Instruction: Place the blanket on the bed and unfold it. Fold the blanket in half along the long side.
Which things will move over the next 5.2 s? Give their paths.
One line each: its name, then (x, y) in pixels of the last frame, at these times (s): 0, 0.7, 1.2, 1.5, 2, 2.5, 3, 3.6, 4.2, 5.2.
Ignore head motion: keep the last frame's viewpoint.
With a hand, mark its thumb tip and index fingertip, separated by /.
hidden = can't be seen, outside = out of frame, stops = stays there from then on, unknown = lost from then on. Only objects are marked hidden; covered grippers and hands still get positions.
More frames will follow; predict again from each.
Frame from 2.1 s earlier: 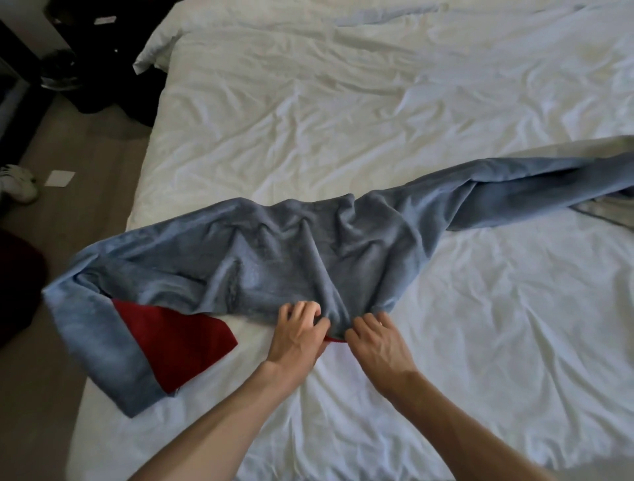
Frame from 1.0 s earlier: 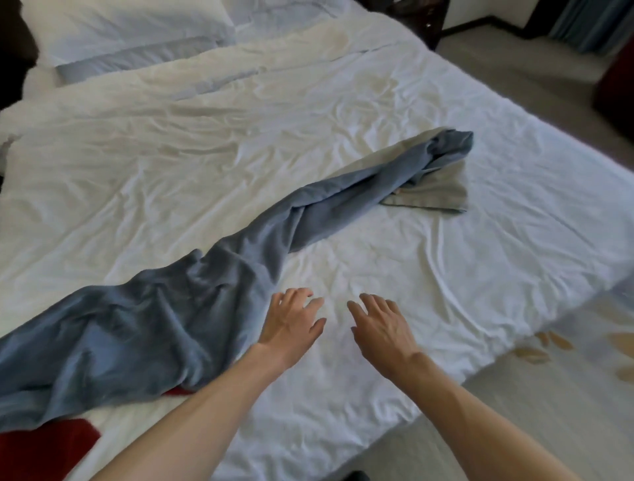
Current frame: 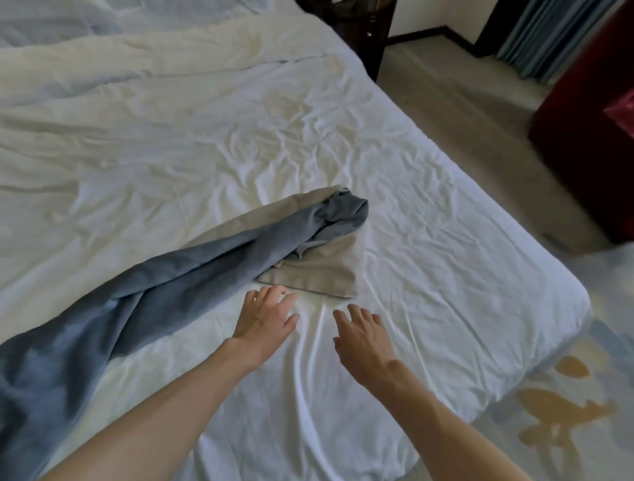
grey-blue blanket with red border: (89, 327) (71, 348) (150, 301) (168, 292) (178, 290) (166, 295) (207, 283) (254, 259) (216, 280) (158, 306)
left hand: (296, 312)/(294, 294) (292, 296)/(292, 276) (363, 288)/(360, 288) (375, 283)/(378, 283) (376, 262)/(372, 262) (401, 238)/(396, 234) (428, 201)/(426, 197) (449, 153)/(439, 158) (423, 210)/(422, 209) (376, 252)/(371, 258)
right hand: (341, 333)/(338, 316) (353, 293)/(343, 283) (427, 282)/(413, 279) (462, 305)/(451, 291) (451, 313)/(441, 300) (414, 264)/(415, 268) (470, 223)/(465, 220) (487, 150)/(480, 150) (448, 176)/(440, 165) (420, 262)/(418, 253)

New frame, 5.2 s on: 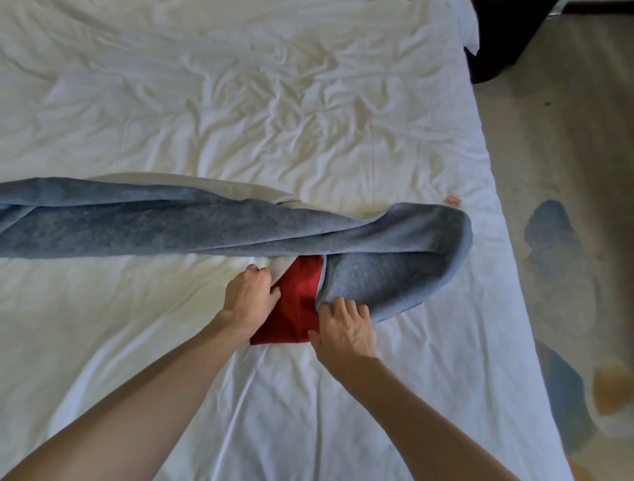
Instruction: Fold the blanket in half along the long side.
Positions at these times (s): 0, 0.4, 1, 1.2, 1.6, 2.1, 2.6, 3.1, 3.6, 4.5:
grey-blue blanket with red border: (74, 223) (47, 220) (23, 225) (22, 235) (46, 243) outside outside (0, 230) (8, 227) (26, 196)
left hand: (274, 281)/(264, 285) (260, 302)/(256, 316) (308, 406)/(304, 433) (332, 437)/(328, 470) (356, 441)/(347, 477) (272, 408)/(258, 401) (130, 372)/(134, 345) (126, 276)/(136, 262) (155, 232)/(162, 233) (165, 159)/(168, 152)
right hand: (310, 326)/(324, 312) (337, 335)/(330, 327) (407, 412)/(399, 398) (435, 442)/(422, 425) (457, 453)/(449, 443) (339, 431)/(336, 429) (215, 361)/(214, 343) (209, 286)/(233, 283) (213, 233)/(221, 240) (251, 197)/(240, 179)

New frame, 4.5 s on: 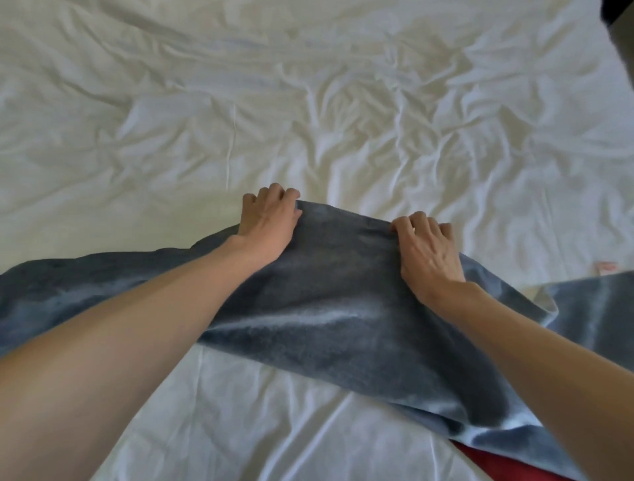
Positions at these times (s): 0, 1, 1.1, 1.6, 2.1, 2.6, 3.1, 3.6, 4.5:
grey-blue blanket with red border: (139, 268) (179, 320) (179, 320) (190, 375) (202, 390) (201, 384) (194, 389) (182, 414) (156, 430)
left hand: (296, 205)/(292, 195) (377, 369)/(379, 354) (387, 391)/(389, 381) outside/(421, 479) (417, 471)/(415, 451) (397, 454)/(400, 456) (372, 463)/(379, 460) outside outside
right hand: (416, 251)/(399, 229) (446, 395)/(447, 388) (457, 422)/(458, 415) outside outside outside outside outside outside

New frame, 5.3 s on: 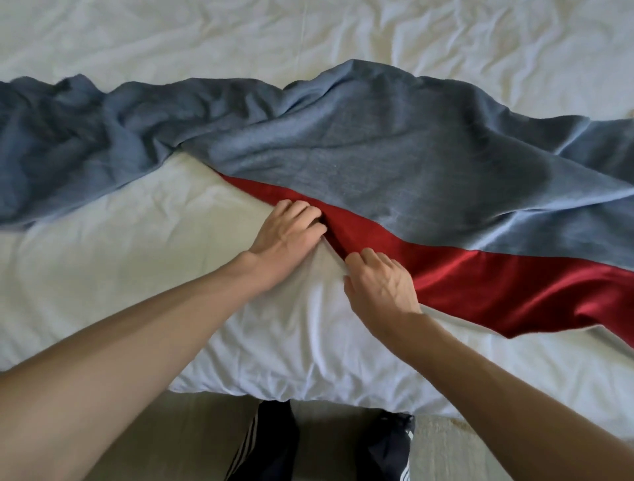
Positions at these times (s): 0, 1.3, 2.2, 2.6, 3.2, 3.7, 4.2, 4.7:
grey-blue blanket with red border: (238, 129) (223, 140) (272, 146) (272, 146) (266, 144) (258, 124) (264, 128) (263, 120)
left hand: (310, 236)/(315, 232) (255, 246)/(245, 251) (246, 150)/(250, 122) (248, 88)/(258, 78) (264, 94)/(257, 97) (240, 32)/(230, 33) (243, 37)/(242, 37) (245, 81)/(246, 74)
right hand: (358, 279)/(357, 279) (318, 298)/(305, 291) (308, 202)/(315, 184) (338, 153)/(340, 149) (330, 84)/(330, 81) (343, 61)/(345, 59) (342, 78)/(344, 73) (295, 122)/(297, 105)

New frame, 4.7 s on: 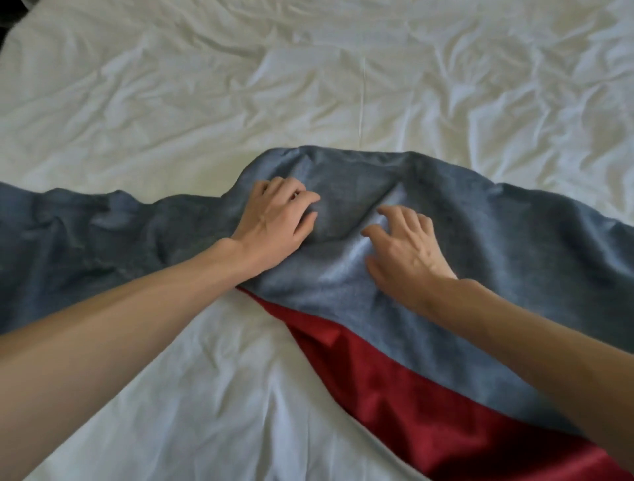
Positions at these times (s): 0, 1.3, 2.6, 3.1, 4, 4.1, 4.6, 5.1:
grey-blue blanket with red border: (332, 253) (265, 271) (265, 275) (257, 283) (259, 285) (256, 288) (258, 294) (252, 296)
left hand: (312, 212)/(311, 199) (247, 365)/(248, 337) (251, 354)/(257, 350) (247, 389)/(240, 383) (198, 399)/(202, 397) (203, 414)/(209, 407) (205, 401)/(195, 382) (196, 403)/(199, 390)
right hand: (373, 258)/(372, 233) (335, 420)/(310, 405) (306, 429)/(287, 430) (291, 458)/(268, 450) (307, 476)/(292, 463) (277, 467)/(277, 457) outside outside

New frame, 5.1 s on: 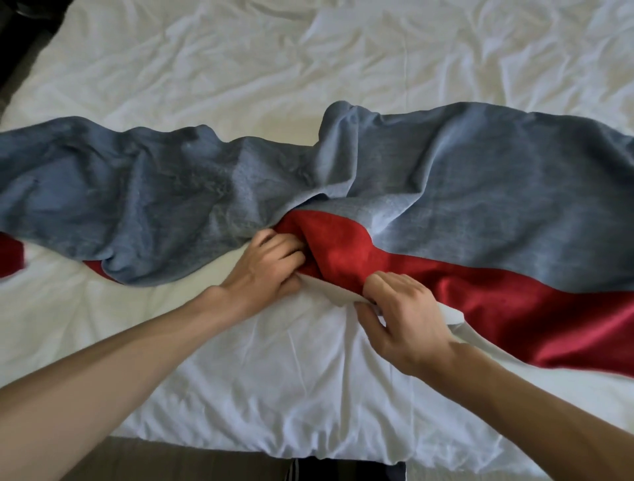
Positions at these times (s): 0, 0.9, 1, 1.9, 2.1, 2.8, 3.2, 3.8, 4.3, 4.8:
grey-blue blanket with red border: (332, 193) (313, 219) (311, 219) (287, 221) (287, 221) (291, 226) (260, 184) (246, 172) (237, 173) (237, 173)
left hand: (294, 272)/(293, 267) (254, 340)/(255, 330) (257, 338)/(261, 323) (210, 182)/(213, 157) (222, 153)/(228, 133) (241, 142)/(238, 142) (200, 100)/(200, 101) (193, 89)/(194, 84) (190, 127)/(193, 120) (182, 239)/(184, 211)
right hand: (364, 300)/(377, 308) (329, 341)/(334, 335) (316, 334)/(334, 329) (279, 191)/(287, 182) (291, 168)/(294, 156) (302, 150)/(298, 151) (263, 107)/(260, 102) (246, 108)/(252, 94) (222, 140)/(233, 130) (203, 273)/(214, 249)

